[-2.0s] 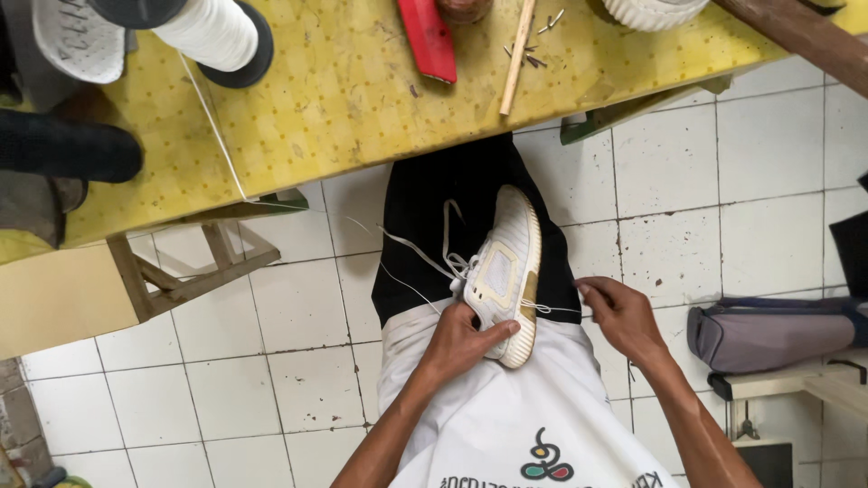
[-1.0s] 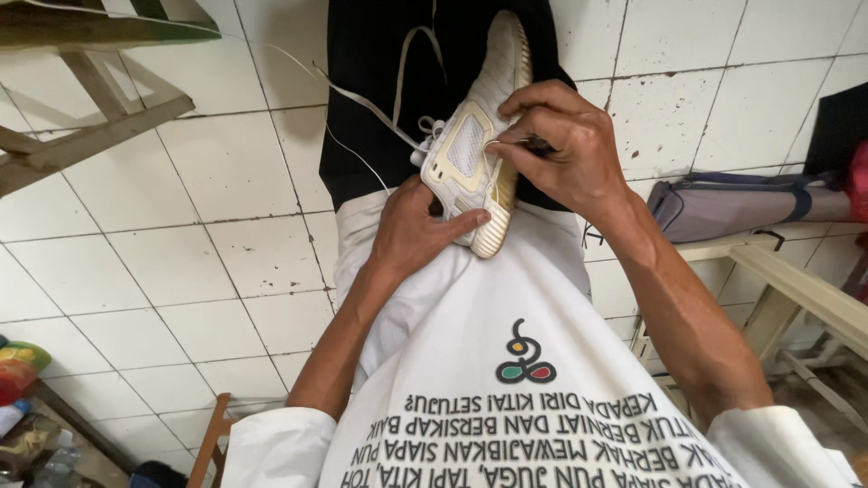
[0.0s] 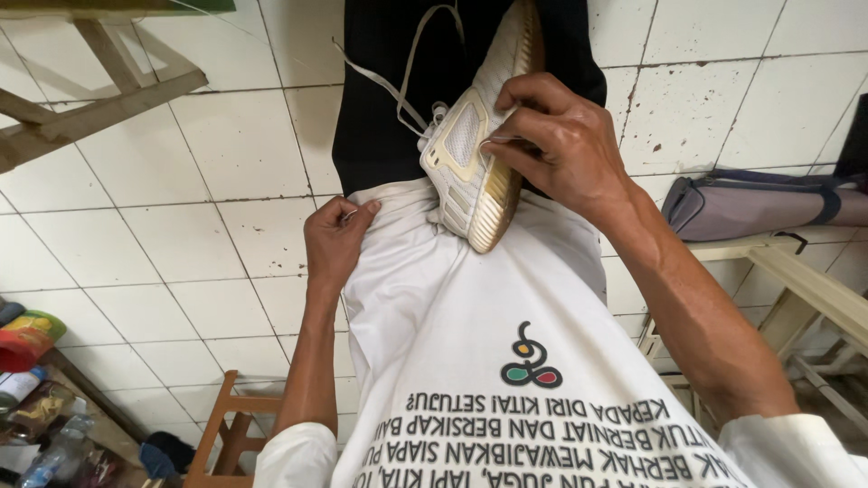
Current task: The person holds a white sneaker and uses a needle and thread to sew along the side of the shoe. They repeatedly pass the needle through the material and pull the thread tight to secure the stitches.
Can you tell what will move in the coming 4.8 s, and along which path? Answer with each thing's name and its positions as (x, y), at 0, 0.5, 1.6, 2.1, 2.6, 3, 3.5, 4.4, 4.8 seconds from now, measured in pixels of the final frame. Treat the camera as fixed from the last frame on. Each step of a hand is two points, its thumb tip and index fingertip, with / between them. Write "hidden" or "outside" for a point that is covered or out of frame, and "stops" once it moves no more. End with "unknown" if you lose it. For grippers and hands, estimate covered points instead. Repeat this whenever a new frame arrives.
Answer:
white sneaker: (475, 131) (508, 120) (516, 126) (513, 129) (512, 134) (529, 134) (526, 145) (521, 139) (519, 136)
dark-handled sewing awl: (526, 146) (572, 129) (578, 201) (575, 200) (567, 193) (581, 200) (558, 194) stops
white sewing thread: (483, 145) (526, 131) (576, 159) (576, 159) (576, 159) (576, 159) (576, 159) (419, 194) (434, 191)
left hand: (376, 203)/(356, 230) (507, 175)/(515, 140) (520, 186)/(525, 175) (518, 183)/(522, 175) (518, 183)/(524, 175) (524, 187)/(533, 172) (520, 197)/(487, 208) (380, 203)/(377, 199) (383, 185)/(400, 187)
right hand: (482, 144)/(500, 140) (523, 128)/(538, 123) (562, 198)/(547, 166) (555, 199)/(541, 169) (558, 198)/(542, 170) (568, 199)/(556, 174) (569, 196)/(563, 198) (552, 185)/(548, 182) (542, 181)/(543, 177)

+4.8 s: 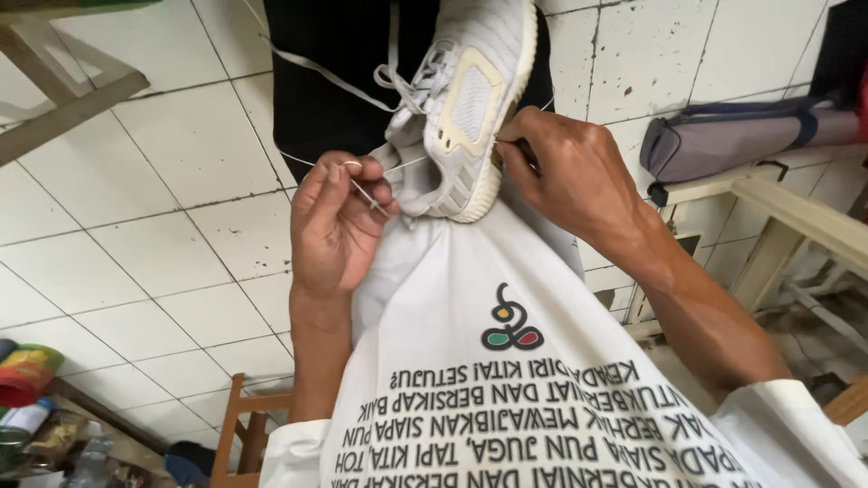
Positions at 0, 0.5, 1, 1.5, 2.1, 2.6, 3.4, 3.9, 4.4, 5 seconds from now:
white sneaker: (473, 98) (476, 104) (458, 110) (477, 94) (488, 89) (495, 104) (489, 103) (484, 107) (480, 107) (473, 109)
dark-handled sewing awl: (522, 149) (527, 149) (515, 150) (522, 142) (532, 140) (544, 153) (541, 146) (533, 142) (513, 150) (561, 149)
white sewing thread: (393, 168) (325, 170) (325, 173) (335, 171) (338, 165) (524, 149) (523, 138) (517, 146) (502, 150) (521, 146)
left hand: (338, 170)/(356, 169) (448, 152)/(443, 167) (440, 172)/(440, 180) (458, 168)/(463, 167) (467, 164)/(466, 171) (469, 175)/(485, 170) (422, 154)/(424, 161) (498, 169)/(464, 143) (492, 171)/(462, 142) (499, 166)/(469, 134)
right hand: (504, 142)/(505, 138) (512, 151)/(510, 144) (503, 152)/(503, 146) (519, 144)/(525, 139) (525, 139)/(536, 144) (524, 152)/(549, 154) (515, 147)/(540, 154) (536, 138)/(543, 165) (521, 144)/(538, 175) (571, 152)/(559, 181)

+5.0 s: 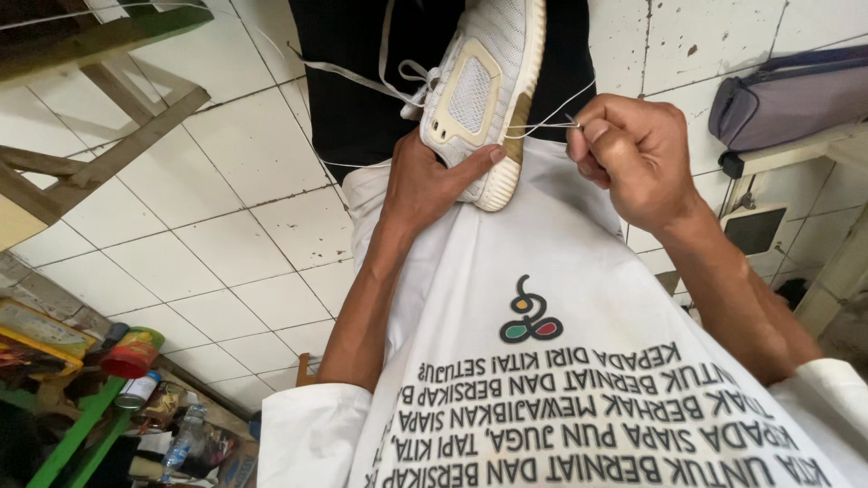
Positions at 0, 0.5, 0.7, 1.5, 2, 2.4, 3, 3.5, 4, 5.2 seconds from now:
white sneaker: (479, 92) (465, 84) (465, 92) (487, 85) (462, 68) (472, 95) (475, 107) (466, 103) (448, 113) (478, 90)
dark-handled sewing awl: (575, 126) (579, 128) (641, 128) (596, 121) (653, 89) (702, 61) (686, 136) (610, 110) (496, 84) (555, 51)
white sewing thread: (537, 126) (529, 115) (521, 117) (532, 125) (508, 111) (568, 96) (537, 152) (526, 132) (398, 180) (494, 72)
left hand: (508, 150)/(479, 119) (486, 147)/(440, 161) (486, 148)/(443, 144) (499, 140)/(489, 107) (473, 144)/(439, 156) (490, 158)/(482, 115) (493, 168)/(487, 138) (484, 165)/(479, 137) (428, 182)/(408, 195) (407, 174)/(405, 153)
right hand: (587, 129)/(576, 160) (597, 126)/(579, 136) (620, 120)/(613, 120) (572, 145)/(561, 154) (540, 88)/(550, 111) (674, 35)/(661, 37) (657, 136)/(661, 116) (559, 125)/(561, 111) (446, 86)/(472, 85) (491, 67)/(512, 60)

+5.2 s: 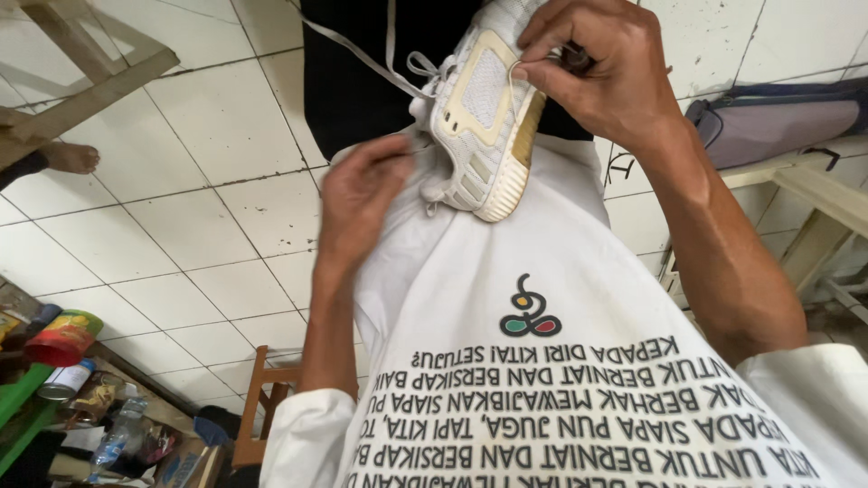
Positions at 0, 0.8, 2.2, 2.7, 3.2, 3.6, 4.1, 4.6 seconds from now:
white sneaker: (492, 87) (513, 94) (514, 100) (529, 109) (520, 112) (507, 100) (481, 69) (495, 69)
dark-handled sewing awl: (572, 57) (637, 140) (574, 148) (590, 159) (574, 159) (563, 145) (531, 105) (552, 110)
white sewing thread: (514, 70) (571, 120) (571, 119) (571, 119) (571, 119) (556, 115) (539, 111) (524, 107)
left hand: (410, 165)/(409, 143) (514, 143)/(526, 118) (512, 147)/(521, 132) (522, 161)/(504, 176) (513, 163)/(498, 180) (505, 157)/(502, 164) (465, 168)/(442, 158) (446, 149)/(440, 155)
right hand: (508, 65)/(529, 61) (628, 144)/(625, 119) (570, 156)/(545, 127) (572, 160)/(562, 145) (563, 154)/(555, 150) (553, 141)/(548, 138) (528, 108)/(534, 97) (543, 109)/(544, 103)

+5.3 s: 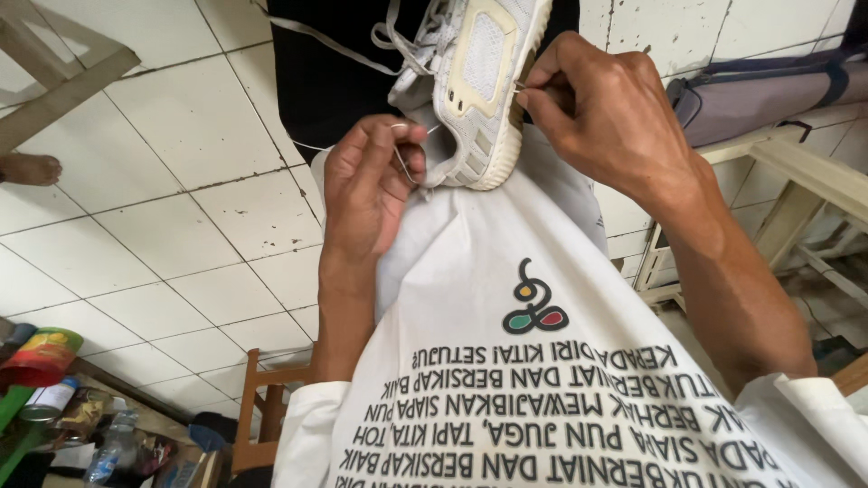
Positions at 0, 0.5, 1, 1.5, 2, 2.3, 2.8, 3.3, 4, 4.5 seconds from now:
white sneaker: (483, 62) (493, 68) (489, 73) (498, 61) (473, 58) (459, 55) (463, 58) (469, 59) (485, 60) (486, 58)
dark-handled sewing awl: (553, 94) (561, 102) (545, 98) (547, 92) (555, 94) (516, 82) (528, 79) (511, 88) (566, 104) (620, 115)
white sewing thread: (407, 142) (333, 152) (340, 149) (341, 146) (524, 79) (503, 83) (509, 83) (504, 89) (546, 90) (546, 89)
left hand: (385, 129)/(406, 131) (458, 122)/(450, 142) (455, 135)/(459, 145) (471, 126)/(468, 142) (438, 122)/(439, 127) (409, 126)/(406, 132) (418, 122)/(409, 131) (425, 121)/(416, 130) (459, 109)/(445, 123) (433, 118)/(429, 130)
right hand: (539, 92)/(541, 87) (536, 106)/(539, 98) (542, 103)/(544, 80) (532, 92)/(547, 82) (513, 93)/(551, 82) (536, 89)/(531, 109) (550, 88)/(553, 113) (528, 94)/(542, 110) (579, 111)/(567, 147) (599, 100)/(597, 105)

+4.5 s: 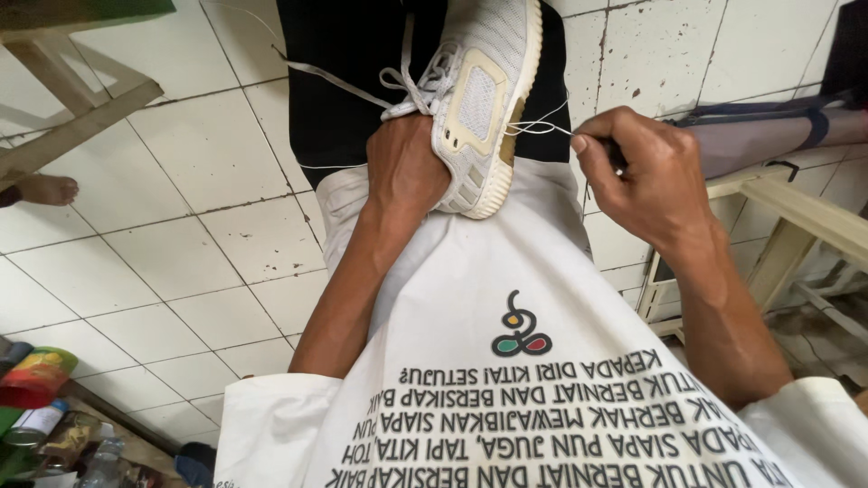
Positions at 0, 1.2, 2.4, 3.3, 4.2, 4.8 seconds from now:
white sneaker: (484, 98) (483, 92) (455, 105) (448, 107) (468, 114) (473, 117)
dark-handled sewing awl: (605, 150) hidden (523, 95) (515, 97) (627, 154) (549, 158)
white sewing thread: (537, 126) (653, 87) (483, 122) (347, 147) (531, 119) (531, 119)
left hand: (435, 149)/(431, 160) (436, 152)/(430, 159) (407, 157)/(405, 164) (319, 159)/(319, 143) (470, 166)/(479, 165) (474, 166)/(487, 151)
right hand: (585, 137)/(584, 141) (867, 49)/(840, 61) (475, 92)/(480, 89) (467, 101)/(471, 95) (600, 160)/(602, 124) (528, 167)/(513, 134)

